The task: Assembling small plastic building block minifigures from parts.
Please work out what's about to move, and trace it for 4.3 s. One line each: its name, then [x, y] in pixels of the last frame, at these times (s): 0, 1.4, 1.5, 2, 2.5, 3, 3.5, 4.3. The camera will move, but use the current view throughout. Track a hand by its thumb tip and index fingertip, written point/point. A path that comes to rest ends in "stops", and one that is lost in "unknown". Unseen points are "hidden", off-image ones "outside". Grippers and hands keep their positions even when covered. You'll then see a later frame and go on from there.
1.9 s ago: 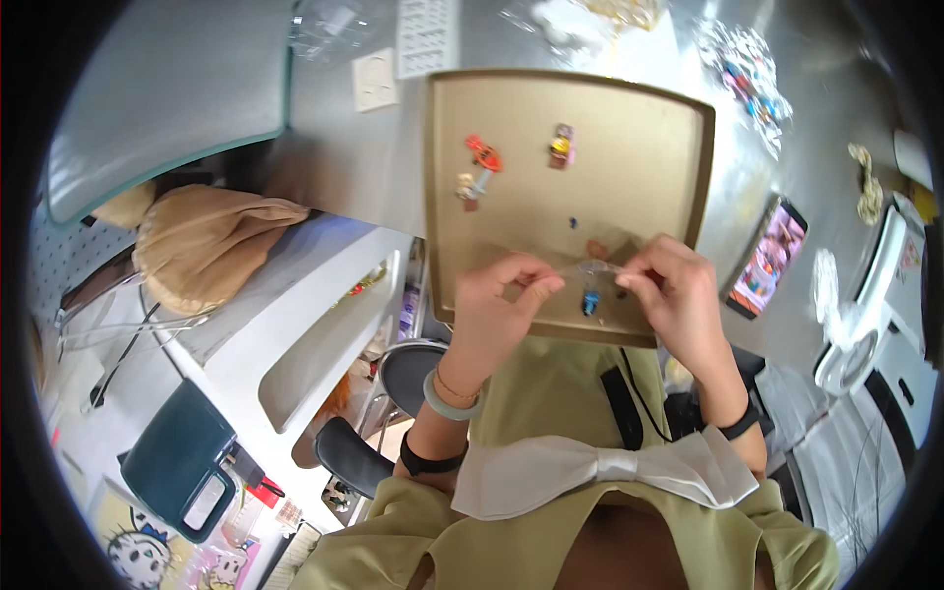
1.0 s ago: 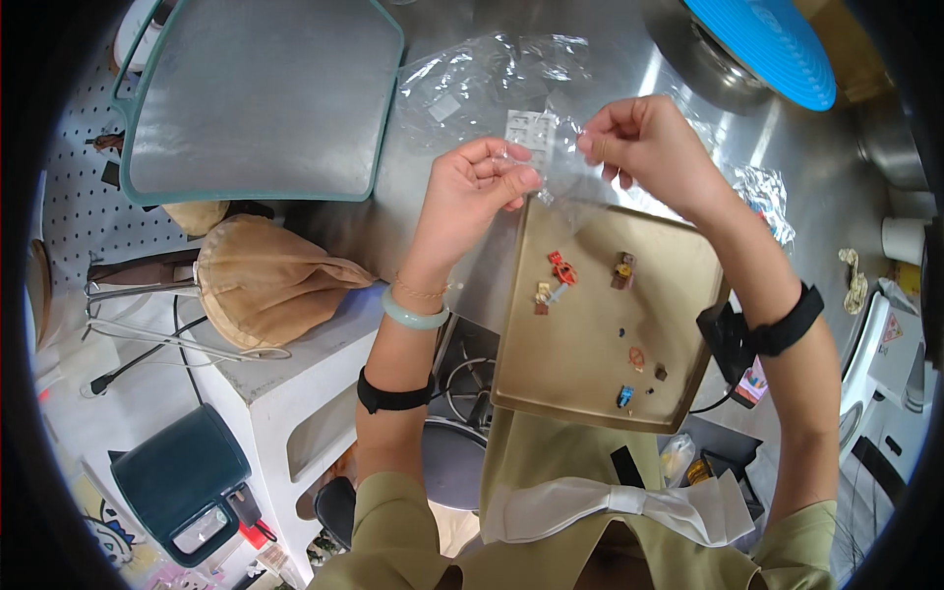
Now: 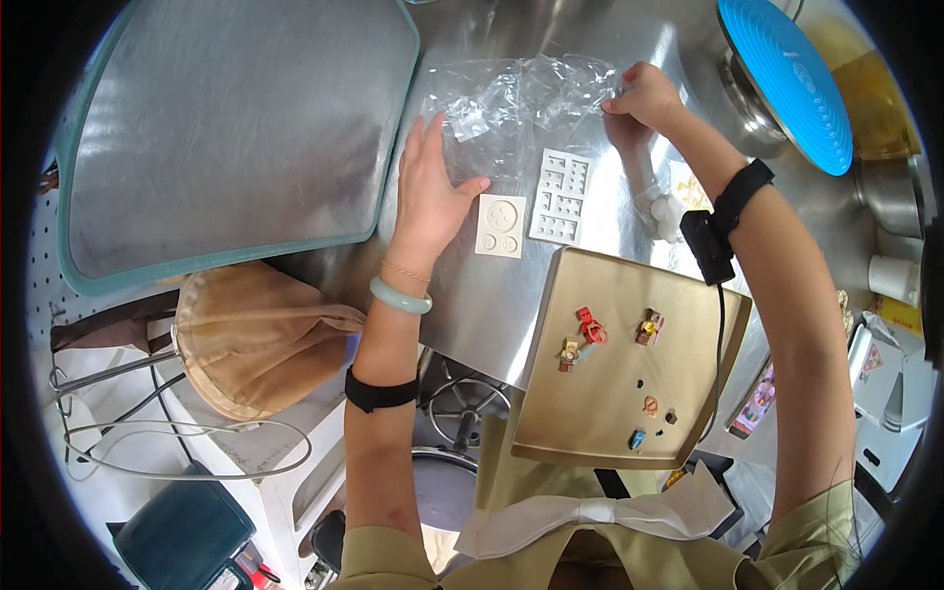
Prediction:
blue minifigure body: [637, 440] [637, 440] [634, 434] [620, 431] [633, 436] [654, 435] [666, 431] [668, 437]
right hand: [609, 93]/[633, 83] [673, 426]/[677, 408] [669, 423]/[672, 405] [662, 436]/[660, 428] [661, 434]/[664, 429] [672, 439]/[673, 431] [675, 440]/[682, 432] [674, 443]/[685, 418]

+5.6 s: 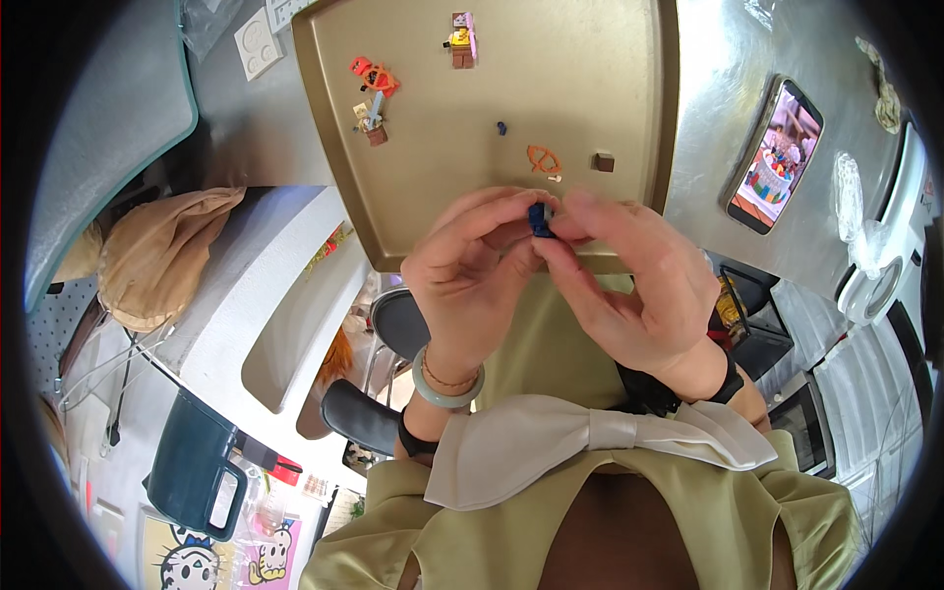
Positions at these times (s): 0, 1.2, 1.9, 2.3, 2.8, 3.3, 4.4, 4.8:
blue minifigure body: [540, 220] [541, 205] [536, 194] [526, 204] [520, 209] [483, 204] [508, 203] [510, 216]
dark blue minifigure arm: [541, 227] [548, 199] [540, 193] [536, 199] [530, 203] [487, 192] hidden hidden
dark blue minifigure arm: [501, 128] [501, 128] [501, 128] [501, 128] [501, 128] [501, 128] [509, 209] [512, 215]
left hand: [537, 239]/[532, 194] [532, 225]/[524, 189] [525, 220]/[521, 181] [524, 222]/[511, 183] [520, 231]/[507, 197] [479, 213]/[473, 180] [523, 222]/[496, 175] [527, 237]/[506, 189]
right hand: [559, 233]/[570, 202] [563, 200]/[552, 192] [556, 201]/[554, 192] [543, 207]/[541, 194] [538, 211]/[532, 196] [529, 128]/[523, 116] [526, 209]/[515, 199] [531, 221]/[526, 212]

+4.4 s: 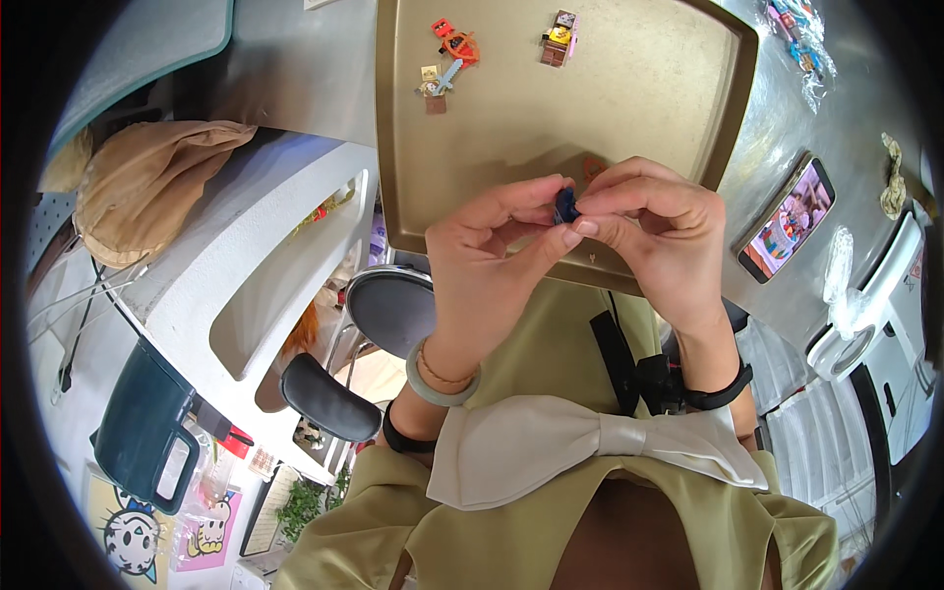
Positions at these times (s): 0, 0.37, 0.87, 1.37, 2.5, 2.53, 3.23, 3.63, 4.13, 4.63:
blue minifigure body: [565, 206] [568, 220] [584, 224] [567, 213] [579, 239] [579, 240] [580, 231] [536, 222] [518, 199] [537, 211]
dark blue minifigure arm: hidden hidden hidden hidden hidden hidden hidden [545, 209] [527, 191] [549, 209]
dark blue minifigure arm: [575, 214] [577, 220] [589, 225] [577, 214] [590, 247] [590, 249] [585, 236] [527, 223] [508, 194] [527, 214]
tiny tan minifigure hand: [602, 194] [602, 194] [602, 194] [602, 194] [602, 194] [602, 194] [602, 194] [602, 194] [597, 192] [589, 222]
left hand: [575, 229]/[559, 177] [576, 244]/[570, 193] [574, 239]/[580, 208] [569, 234]/[561, 184] [571, 252]/[554, 208] [571, 252]/[556, 209] [560, 240]/[557, 237] [539, 240]/[527, 179] [514, 205]/[516, 160] [543, 217]/[537, 178]
right hand: [585, 217]/[581, 205] [586, 230]/[587, 220] [586, 235]/[599, 227] [578, 227]/[577, 198] [585, 256]/[586, 217] [588, 256]/[588, 217] [583, 246]/[580, 219] [644, 232]/[646, 188] [616, 215]/[615, 198] [605, 237]/[605, 221]

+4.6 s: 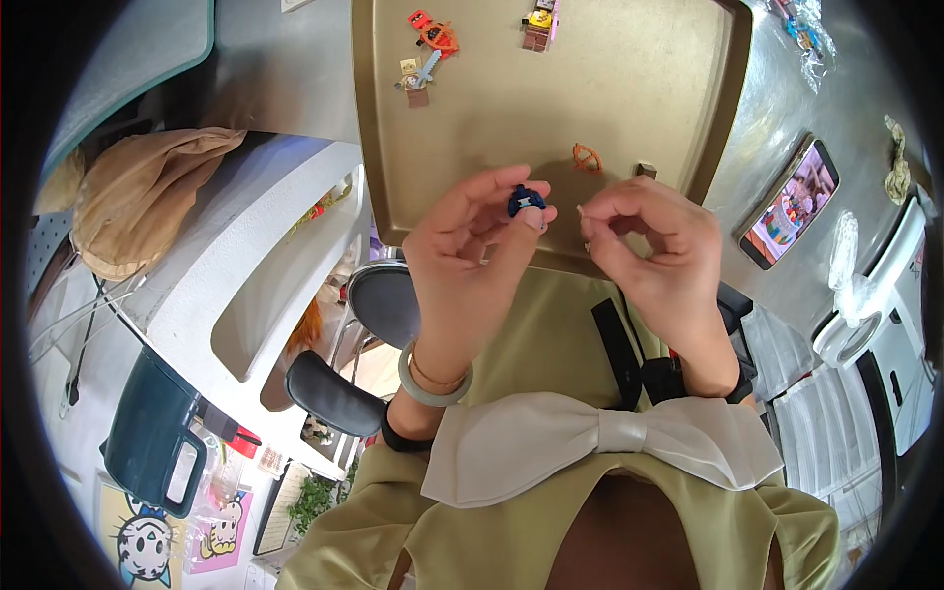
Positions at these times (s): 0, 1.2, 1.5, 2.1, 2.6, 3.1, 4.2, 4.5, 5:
blue minifigure body: [525, 202] [543, 217] [523, 218] [536, 222] [532, 231] [501, 207] [571, 241] stops
dark blue minifigure arm: [513, 205] [531, 224] hidden hidden hidden [491, 203] [570, 250] stops
tiny tan minifigure hand: [581, 211] [567, 219] hidden hidden hidden [518, 192] [593, 232] stops
left hand: [531, 208]/[523, 167] [549, 224]/[537, 186] [519, 227]/[507, 186] [513, 229]/[505, 188] [513, 238]/[507, 206] [500, 220]/[489, 176] [566, 262]/[564, 214] [566, 267]/[566, 227] [569, 260]/[570, 229]
right hand: [597, 225]/[597, 209] [578, 228]/[578, 213] [565, 227]/[572, 210] [578, 228]/[585, 214] [567, 236]/[574, 222] [629, 236]/[633, 225] [579, 263]/[593, 244] [585, 270]/[593, 253] [595, 264]/[596, 257]

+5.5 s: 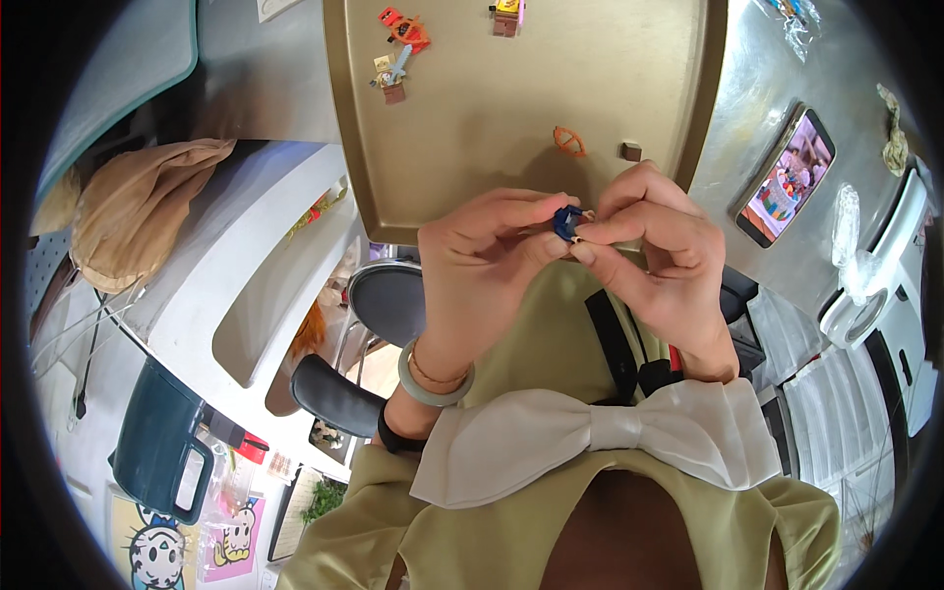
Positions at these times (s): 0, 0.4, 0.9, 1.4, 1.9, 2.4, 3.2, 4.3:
blue minifigure body: [568, 223] [534, 216] [517, 205] [528, 199] [539, 211] [541, 208] [552, 207] [557, 207]
dark blue minifigure arm: hidden [542, 202] [525, 194] [535, 189] [548, 198] [550, 197] hidden hidden
dark blue minifigure arm: [565, 232] [522, 213] [504, 202] [516, 200] [524, 209] [528, 209] [546, 215] [551, 214]
tiny tan minifigure hand: [588, 214] [555, 207] [535, 197] [546, 191] hidden hidden [571, 198] hidden
tiny tan minifigure hand: [575, 239] [530, 222] [511, 209] [520, 215] [530, 221] [534, 223] [562, 220] [567, 220]
orange toy bow: [569, 142] [569, 142] [565, 138] [573, 194] [569, 206] [573, 208] [584, 195] [584, 198]
left hand: [561, 236]/[562, 198] [524, 220]/[527, 173] [510, 217]/[505, 166] [521, 214]/[516, 162] [534, 225]/[533, 171] [536, 224]/[536, 171] [555, 227]/[549, 182] [555, 223]/[544, 194]
right hand: [586, 250]/[589, 234] [621, 201]/[624, 175] [582, 157]/[583, 134] [585, 195]/[585, 181] [582, 207]/[578, 191] [583, 213]/[579, 198] [600, 205]/[609, 197] [593, 203]/[597, 196]

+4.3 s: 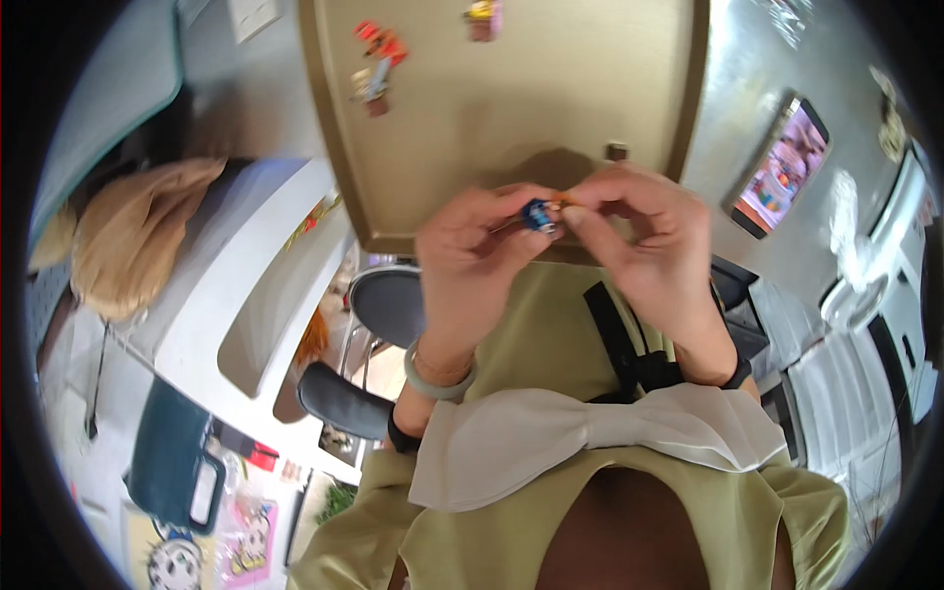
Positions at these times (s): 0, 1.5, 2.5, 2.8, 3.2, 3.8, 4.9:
blue minifigure body: [537, 215] [547, 214] [508, 269] [532, 280] [555, 272] [585, 271] [496, 196]
dark blue minifigure arm: [531, 223] [539, 222] hidden hidden hidden hidden [480, 197]
orange toy bow: [562, 205] [566, 206] [523, 289] [549, 298] [560, 289] [557, 282] [562, 228]
left hand: [536, 231]/[522, 203] [551, 232]/[536, 197] [518, 268]/[503, 253] [543, 274]/[507, 271] [569, 280]/[538, 261] [572, 293]/[555, 242] [496, 221]/[479, 172]
right hand: [572, 208]/[575, 201] [581, 223]/[592, 212] [574, 278]/[566, 260] [595, 291]/[596, 279] [613, 291]/[618, 275] [594, 315]/[632, 259] [678, 214]/[695, 194]

